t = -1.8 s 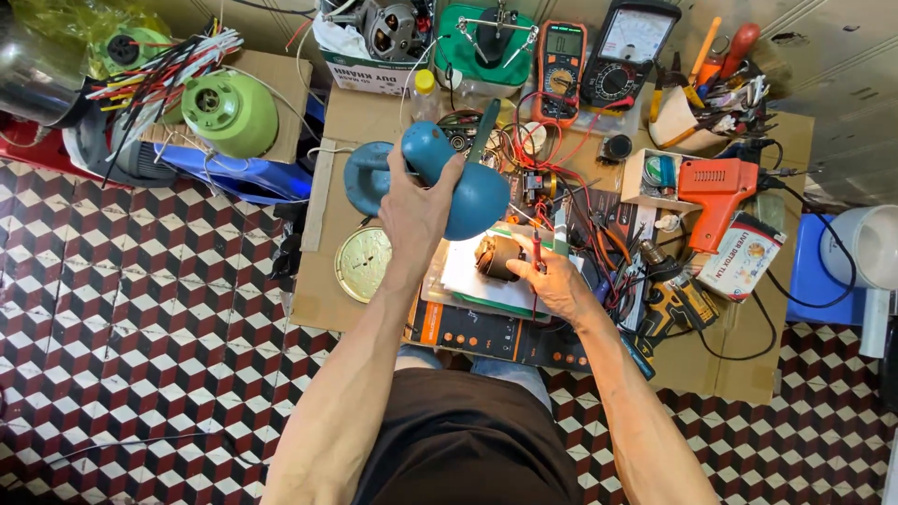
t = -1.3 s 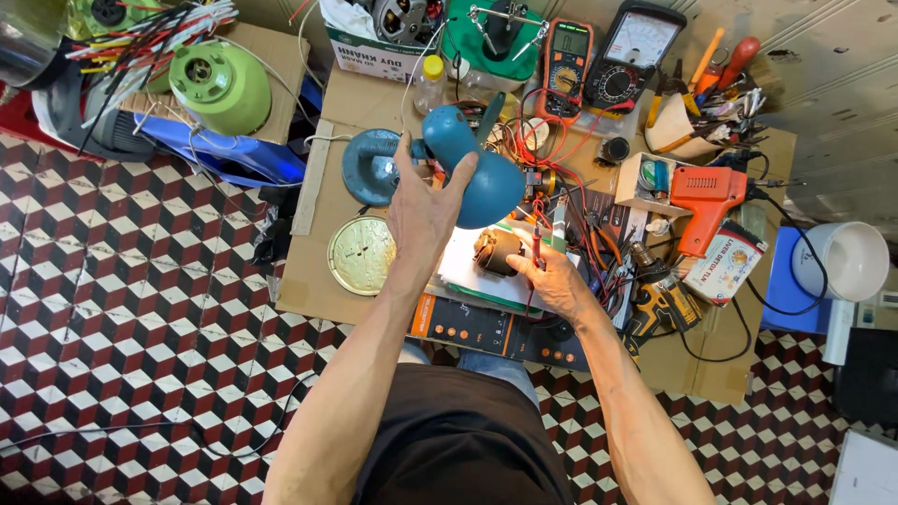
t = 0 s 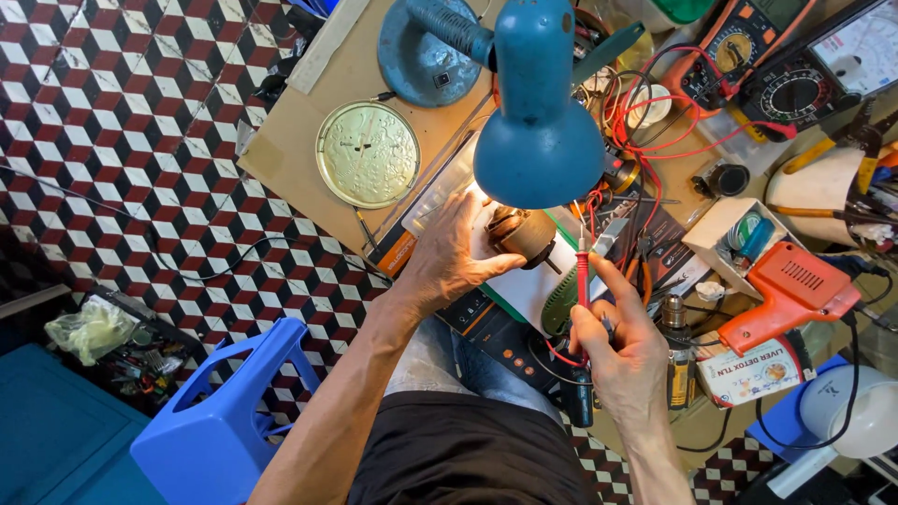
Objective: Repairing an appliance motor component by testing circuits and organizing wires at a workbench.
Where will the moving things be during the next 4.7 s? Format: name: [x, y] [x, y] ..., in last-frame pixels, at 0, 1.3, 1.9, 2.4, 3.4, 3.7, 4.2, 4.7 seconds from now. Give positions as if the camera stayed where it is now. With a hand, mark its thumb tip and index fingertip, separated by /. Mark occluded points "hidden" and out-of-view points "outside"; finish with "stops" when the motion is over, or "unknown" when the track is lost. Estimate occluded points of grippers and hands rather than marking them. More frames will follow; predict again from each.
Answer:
brown motor rotor: [523, 234] [527, 245] [530, 247] stops
red multimeter probe: [582, 278] [478, 282] [450, 290] [461, 276] [461, 307] [472, 251] [472, 249] [478, 247]
left hand: [522, 263]/[500, 193] [495, 253]/[474, 228] [473, 246]/[486, 223] [495, 259]/[485, 229] [466, 285]/[507, 267] [475, 260]/[469, 224] [499, 246]/[498, 231] [505, 246]/[509, 229]
right hand: [580, 312]/[594, 259] [511, 268]/[539, 214] [516, 255]/[549, 218] [512, 253]/[545, 211] [511, 253]/[546, 213] [504, 257]/[547, 217] stops

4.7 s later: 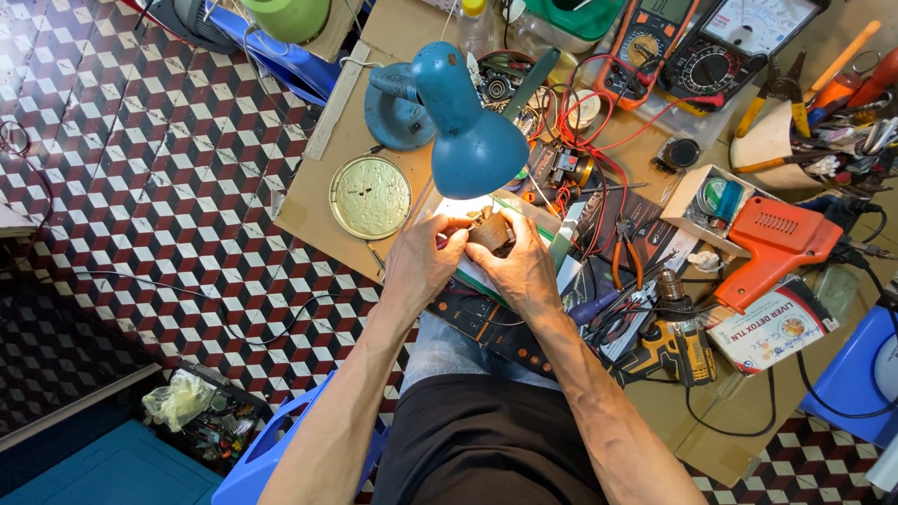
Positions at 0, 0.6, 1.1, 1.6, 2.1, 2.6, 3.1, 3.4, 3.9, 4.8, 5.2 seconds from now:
right hand: [469, 247]/[503, 208] [467, 248]/[502, 209] [469, 249]/[503, 210] [530, 213]/[512, 200] [523, 223]/[509, 218] [516, 226]/[509, 218] [512, 231]/[508, 220] [518, 214]/[505, 207] [506, 197]/[495, 192] [496, 182]/[495, 187] [494, 182]/[497, 186]

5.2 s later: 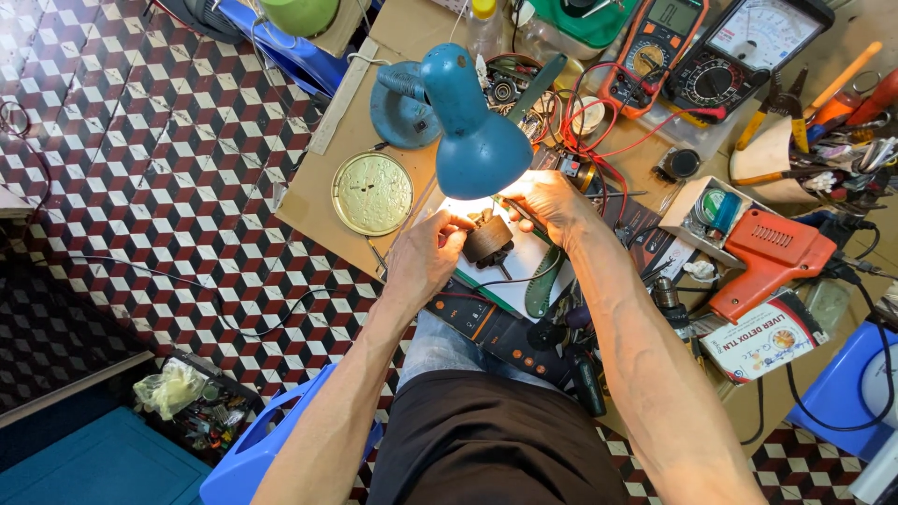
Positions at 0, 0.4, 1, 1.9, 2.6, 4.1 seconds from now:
brown motor rotor: [488, 241] [488, 241] [488, 241] [488, 241] [488, 241] [435, 219]
red multimeter probe: [442, 237] [440, 241] [426, 246] [428, 250] [441, 240] [441, 255]
black multimeter probe: [526, 216] [515, 215] [503, 219] [504, 223] [525, 227] hidden
left hand: [459, 237]/[467, 226] [456, 239]/[455, 230] [444, 247]/[448, 233] [443, 248]/[448, 237] [455, 236]/[463, 229] [468, 260]/[471, 250]
right hand: [501, 186]/[503, 190] [498, 190]/[500, 193] [586, 98]/[587, 103] [594, 111]/[594, 114] [520, 207]/[513, 197] [476, 265]/[491, 234]

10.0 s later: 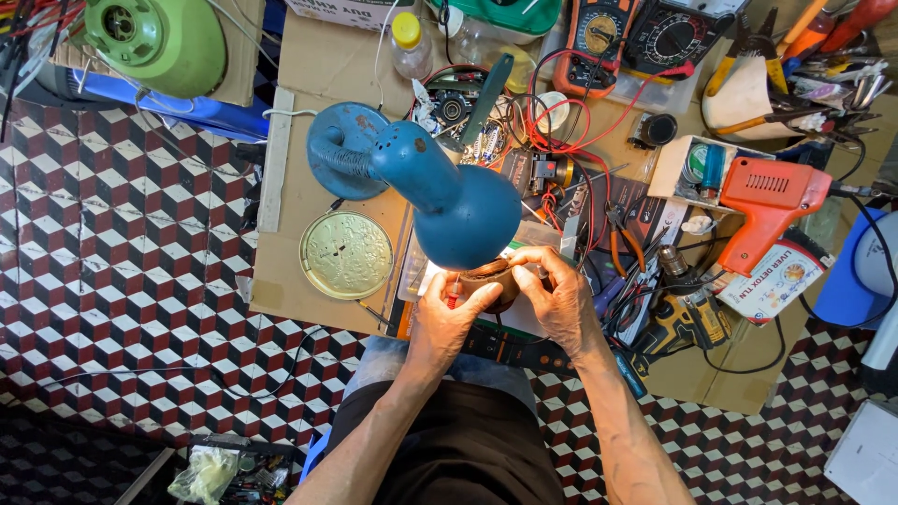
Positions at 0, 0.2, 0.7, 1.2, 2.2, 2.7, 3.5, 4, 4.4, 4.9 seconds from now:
brown motor rotor: [487, 285] [486, 285] [488, 284] [483, 281] [479, 266] [460, 288] stops
red multimeter probe: [450, 299] [450, 300] [452, 298] [446, 291] [635, 153] hidden hidden hidden hidden hidden
left hand: [494, 288]/[476, 268] [494, 289]/[475, 268] [494, 289]/[473, 272] [488, 285]/[469, 271] [482, 268]/[445, 254] [398, 316]/[410, 293] [224, 159]/[214, 133] outside outside outside
right hand: [520, 268]/[517, 260] [520, 269]/[516, 261] [525, 268]/[519, 258] [465, 362]/[472, 334] [641, 185]/[663, 150] [558, 300]/[554, 263] [317, 320]/[345, 245] [300, 272]/[329, 223] [283, 234]/[313, 186] [241, 219]/[274, 162]

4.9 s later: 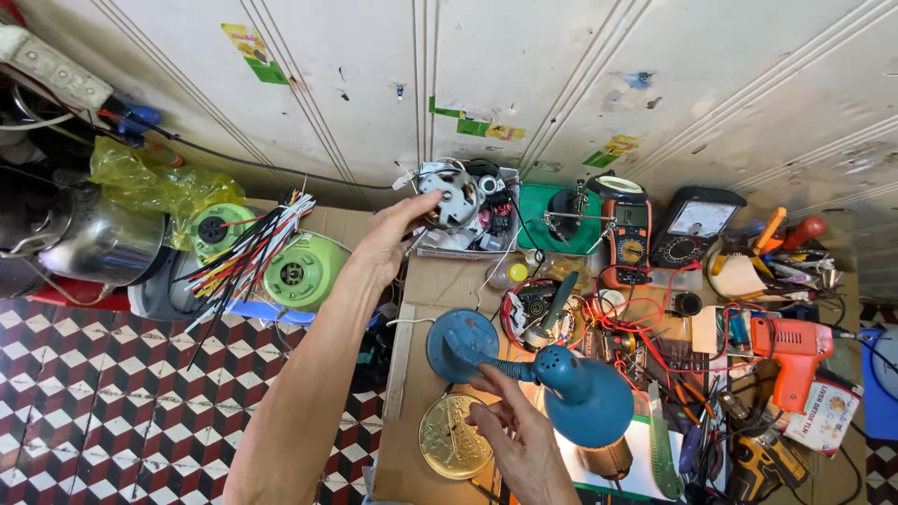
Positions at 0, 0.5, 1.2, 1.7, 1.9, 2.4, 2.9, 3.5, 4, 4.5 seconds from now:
grey metal electric motor: [449, 195] [388, 174] [510, 212] [513, 194] [507, 210] [514, 222] stops
green utility knife: [662, 452] [662, 452] [662, 452] [662, 452] [662, 452] [662, 452] [662, 452] [665, 435] [723, 428] [753, 481]
left hand: [433, 204]/[436, 207] [350, 188]/[392, 187] [526, 221]/[488, 203] [529, 210]/[480, 188] [520, 227]/[473, 202] [444, 260]/[428, 235] [515, 444]/[514, 423] [573, 470]/[553, 444] [583, 465]/[558, 444] [520, 463]/[510, 447]
right hand: [477, 411]/[486, 365] [468, 406]/[475, 358] [471, 421]/[475, 379] [490, 429]/[486, 395] [513, 428]/[506, 389] [713, 389]/[706, 361] [679, 483]/[699, 462] [663, 460]/[692, 443] [709, 445]/[728, 432] [610, 473]/[644, 409]

